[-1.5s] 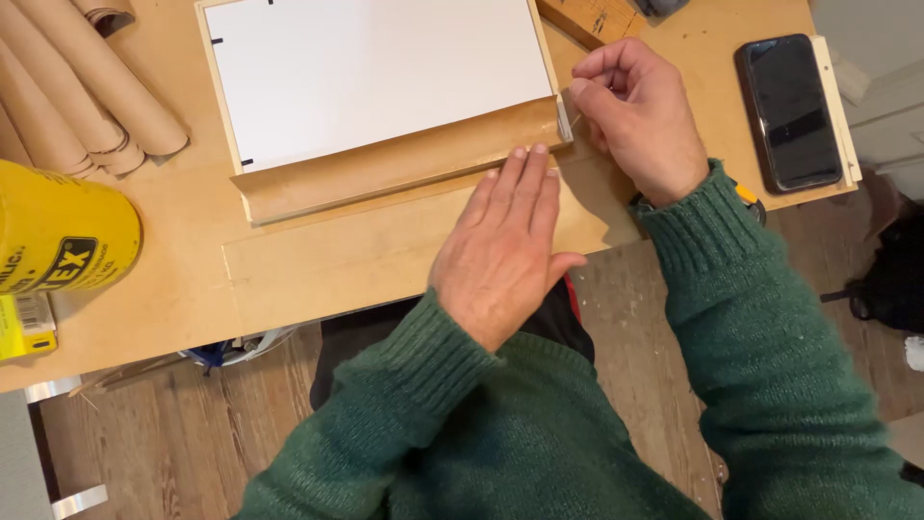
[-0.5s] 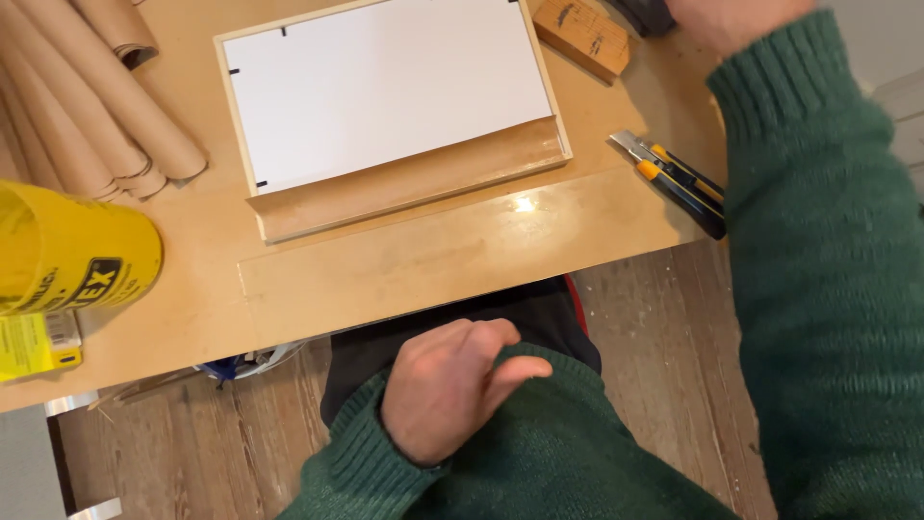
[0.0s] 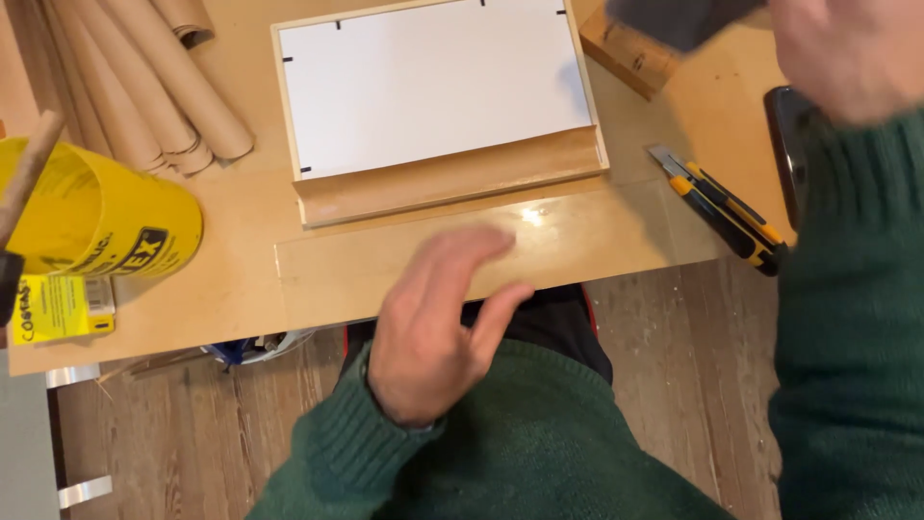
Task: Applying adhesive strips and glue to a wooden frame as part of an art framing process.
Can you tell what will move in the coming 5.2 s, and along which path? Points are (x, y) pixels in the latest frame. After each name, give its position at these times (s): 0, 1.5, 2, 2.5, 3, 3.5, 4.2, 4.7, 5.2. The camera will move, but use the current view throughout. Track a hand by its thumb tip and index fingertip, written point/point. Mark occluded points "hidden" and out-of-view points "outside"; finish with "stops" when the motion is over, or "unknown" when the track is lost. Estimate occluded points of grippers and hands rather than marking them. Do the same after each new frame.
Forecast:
gray cloth: (679, 17) (527, 374) (494, 393) (274, 377) (264, 319) (270, 317) (277, 313) (278, 315) (276, 321)
left hand: (527, 290)/(497, 237) (470, 388)/(503, 382) (467, 388)/(464, 358) (241, 336)/(265, 312) (277, 223)/(282, 238) (289, 216)/(292, 231) (304, 223)/(297, 229) (304, 223)/(297, 231) (290, 224)/(292, 231)
right hand: (831, 52)/(846, 33) (565, 391)/(541, 383) unknown

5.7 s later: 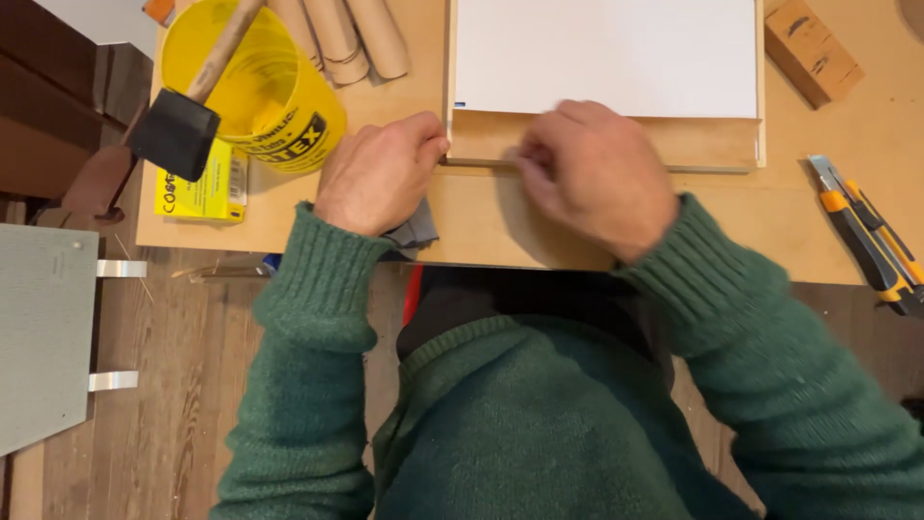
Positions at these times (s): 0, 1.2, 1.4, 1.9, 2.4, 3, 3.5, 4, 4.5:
gray cloth: (413, 228) (412, 229) (414, 229) (413, 230) (406, 228) (406, 242) (586, 250) (705, 163) (693, 136)
flat brown paper tape strip: (603, 140) (605, 144) (616, 143) (620, 141) (616, 140) (635, 153) stops
left hand: (443, 140)/(436, 143) (447, 141)/(440, 146) (449, 142)/(442, 151) (444, 143)/(438, 153) (436, 141)/(430, 147) (419, 143)/(416, 154) (572, 242)/(543, 207) (482, 118)/(469, 111) (450, 82)/(439, 119)
right hand: (526, 162)/(541, 156) (648, 170)/(659, 165) (727, 179)/(734, 169) (704, 176)/(712, 168) (461, 163)/(469, 144) (764, 213)/(770, 198) (569, 276)/(584, 210) (688, 178)/(725, 116) (682, 127)/(724, 100)

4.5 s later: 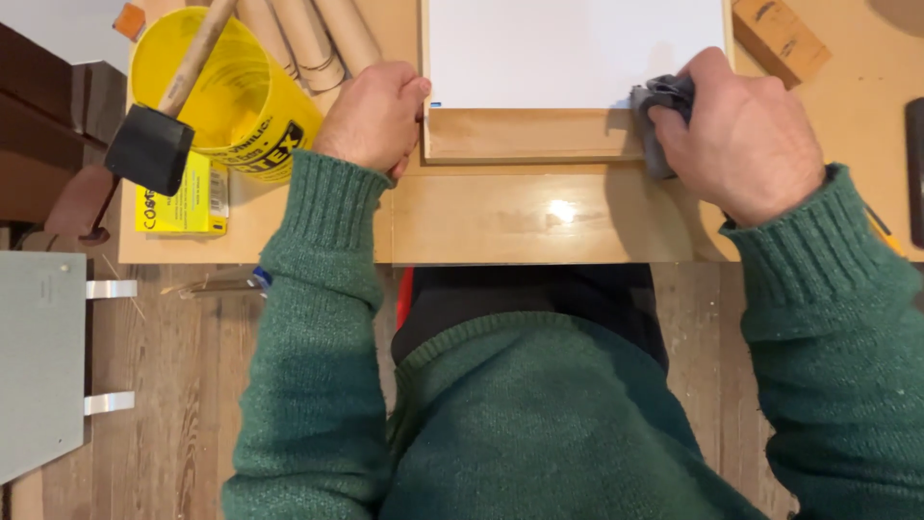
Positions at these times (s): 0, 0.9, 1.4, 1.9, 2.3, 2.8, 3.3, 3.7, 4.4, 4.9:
gray cloth: (661, 118) (720, 111) (751, 120) (711, 146) (458, 138) (435, 82) (519, 56) (587, 35) stops
left hand: (424, 78)/(416, 115) (430, 82)/(424, 116) (433, 83)/(427, 117) (428, 81)/(421, 118) (418, 75)/(411, 115) (406, 86)/(414, 116) (417, 78)/(410, 118) (409, 79)/(404, 119) (408, 80)/(407, 118) (418, 79)/(411, 119)
right hand: (650, 110)/(689, 82) (727, 112)/(762, 82) (753, 134)/(781, 97) (701, 168)/(719, 111) (482, 144)/(468, 94) (456, 97)/(447, 38) (535, 58)/(529, 53) (435, 147)/(430, 147) (444, 106)/(440, 103) (478, 178)/(488, 85)

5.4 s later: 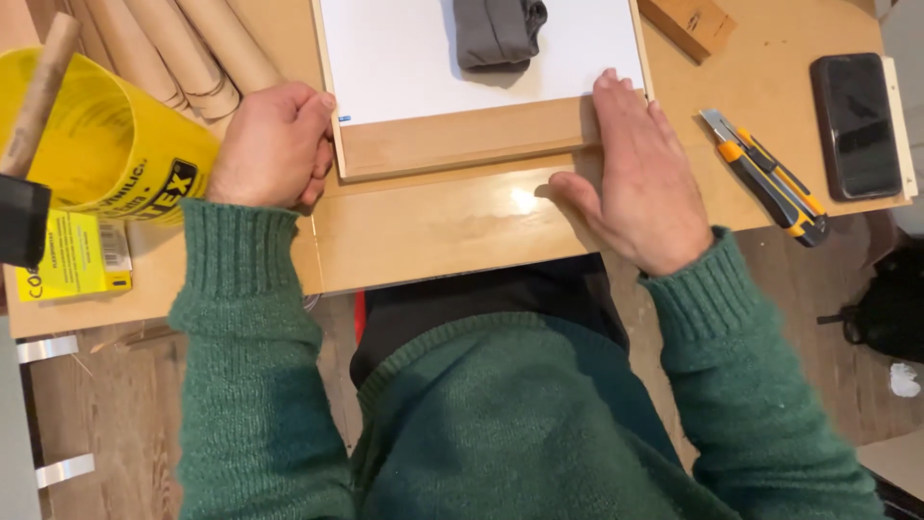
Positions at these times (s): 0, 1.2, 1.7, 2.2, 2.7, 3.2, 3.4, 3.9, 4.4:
wooden picture frame with white backing: (485, 66) (476, 54) (487, 62) (487, 62) (487, 62) (495, 43) (509, 49) (545, 221) (529, 305)
gray cloth: (498, 32) outside outside outside outside stops
flat brown paper tape strip: (488, 136) (488, 136) (488, 136) (488, 136) (488, 136) (518, 118) (537, 114) (574, 365) (535, 440)
left hand: (329, 95)/(333, 136) (318, 100)/(324, 139) (310, 96)/(321, 135) (317, 100)/(330, 134) (306, 63)/(309, 38) (291, 50)/(280, 15) (267, 45)/(269, 21) (341, 307)/(304, 218) (373, 382)/(339, 302)
right hand: (550, 177)/(604, 79) (471, 16)/outside unknown

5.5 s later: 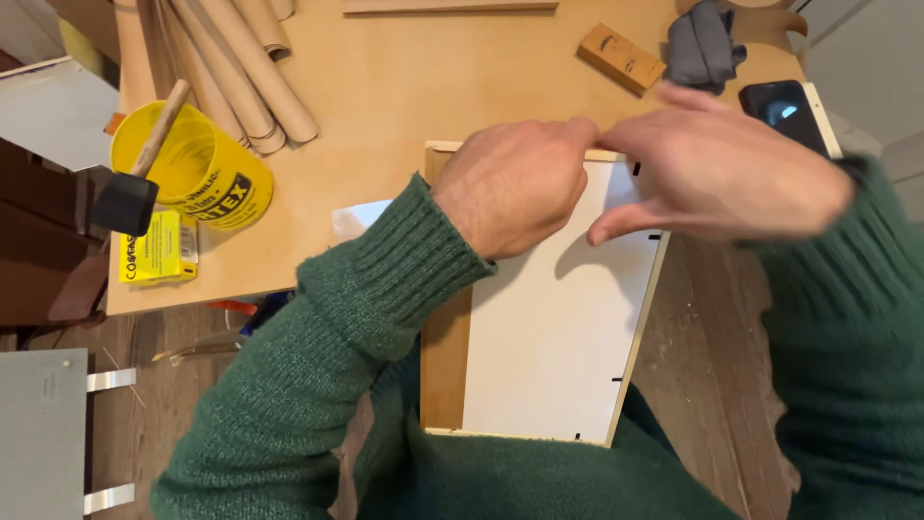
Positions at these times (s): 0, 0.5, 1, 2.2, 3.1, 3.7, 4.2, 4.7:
wooden picture frame with white backing: (537, 296) (607, 282) (745, 319) (469, 89) (483, 94) (474, 83) stops
flat brown paper tape strip: (448, 318) (548, 252) (732, 255) (436, 15) (447, 6) (411, 2) stops
curled brown paper tape strip: (450, 6) (450, 6) (450, 6) (450, 6) (450, 6) outside outside (481, 184)
left hand: (580, 165)/(572, 151) (357, 226)/(374, 202) (575, 428)/(568, 393) (367, 93)/(346, 92) (387, 108)/(355, 100) (366, 174)/(342, 124) (379, 154)/(347, 88) (419, 232)/(408, 175)
right hand: (604, 236)/(605, 121) (712, 286)/(736, 215) (839, 367)/(861, 359) (564, 82)/(619, 132) (571, 92)/(630, 111) outside (509, 55)/(480, 45) (606, 206)/(618, 173)

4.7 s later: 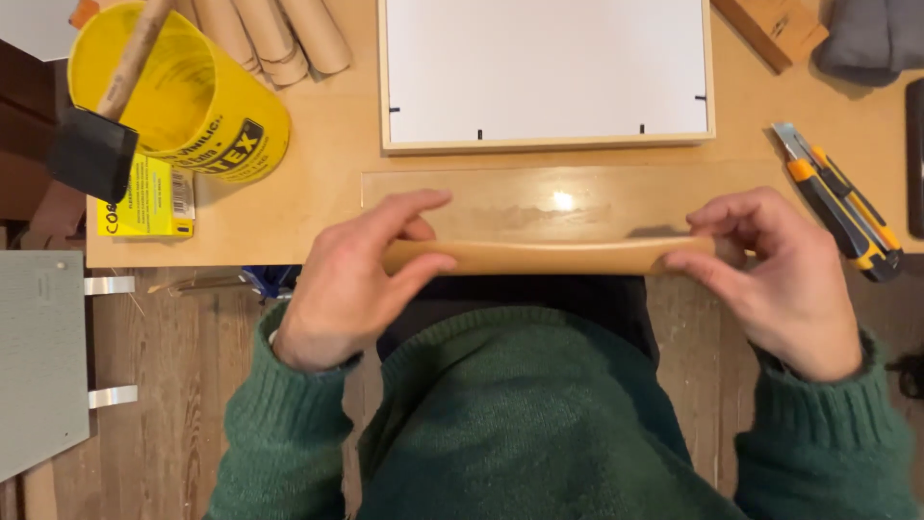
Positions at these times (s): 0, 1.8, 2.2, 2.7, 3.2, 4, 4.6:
curled brown paper tape strip: (549, 257) (550, 230) (528, 222) (550, 229) (534, 232) (573, 228) (511, 215)
yellow and black utility knife: (842, 202) (842, 202) (842, 202) (842, 202) (837, 208) (830, 217) (576, 237)
left hand: (449, 266)/(447, 196) (374, 245)/(367, 232) (400, 265)/(412, 231) (408, 260)/(418, 233) (409, 264)/(417, 243) (420, 259)/(436, 228) (536, 341)/(488, 224)
right hand: (673, 259)/(700, 224) (807, 127)/(817, 105) (644, 123)/(657, 83) (782, 120)/(796, 89) (541, 121)/(540, 71) (819, 242)/(852, 208) (573, 279)/(572, 205)

